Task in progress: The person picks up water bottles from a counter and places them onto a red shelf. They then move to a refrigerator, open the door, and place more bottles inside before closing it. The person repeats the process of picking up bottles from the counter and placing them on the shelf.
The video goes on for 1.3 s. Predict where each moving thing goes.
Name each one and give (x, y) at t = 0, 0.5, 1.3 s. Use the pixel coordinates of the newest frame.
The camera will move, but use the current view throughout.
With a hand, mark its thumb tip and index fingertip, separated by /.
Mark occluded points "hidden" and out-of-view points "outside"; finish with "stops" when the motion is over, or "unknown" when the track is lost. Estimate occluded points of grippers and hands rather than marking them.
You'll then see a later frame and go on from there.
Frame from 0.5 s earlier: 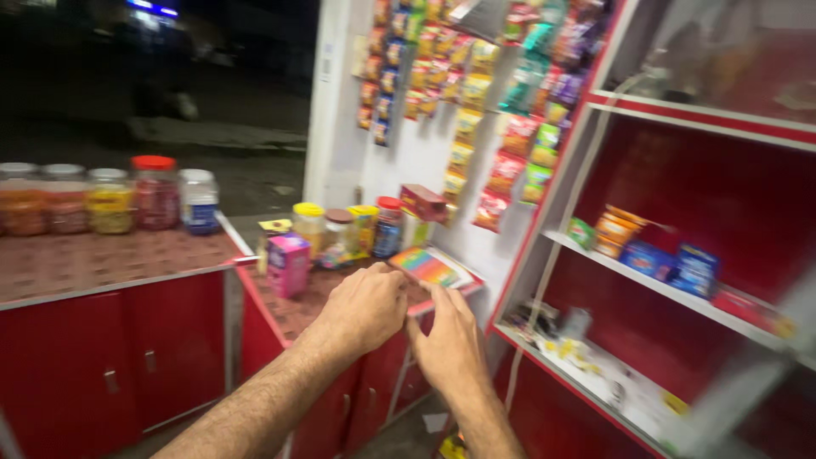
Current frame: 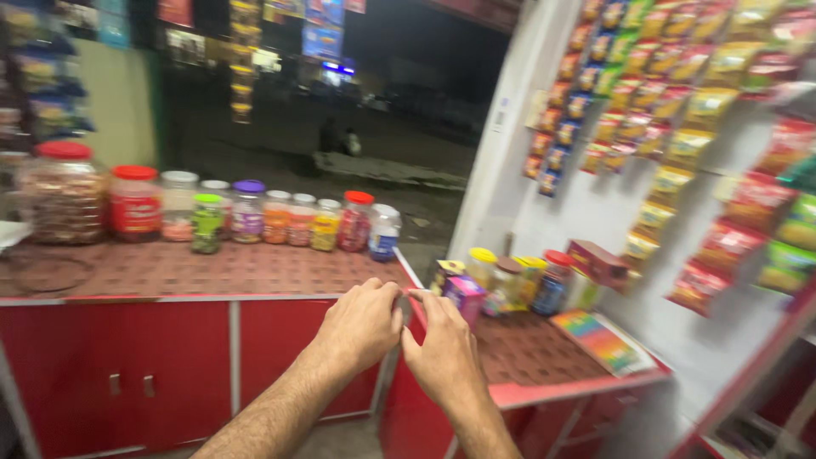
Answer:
left hand: (395, 308)/(391, 302) (218, 276)/(214, 267) (113, 241)/(96, 235)
right hand: (404, 328)/(414, 292) (221, 282)/(231, 248) (131, 248)/(125, 215)

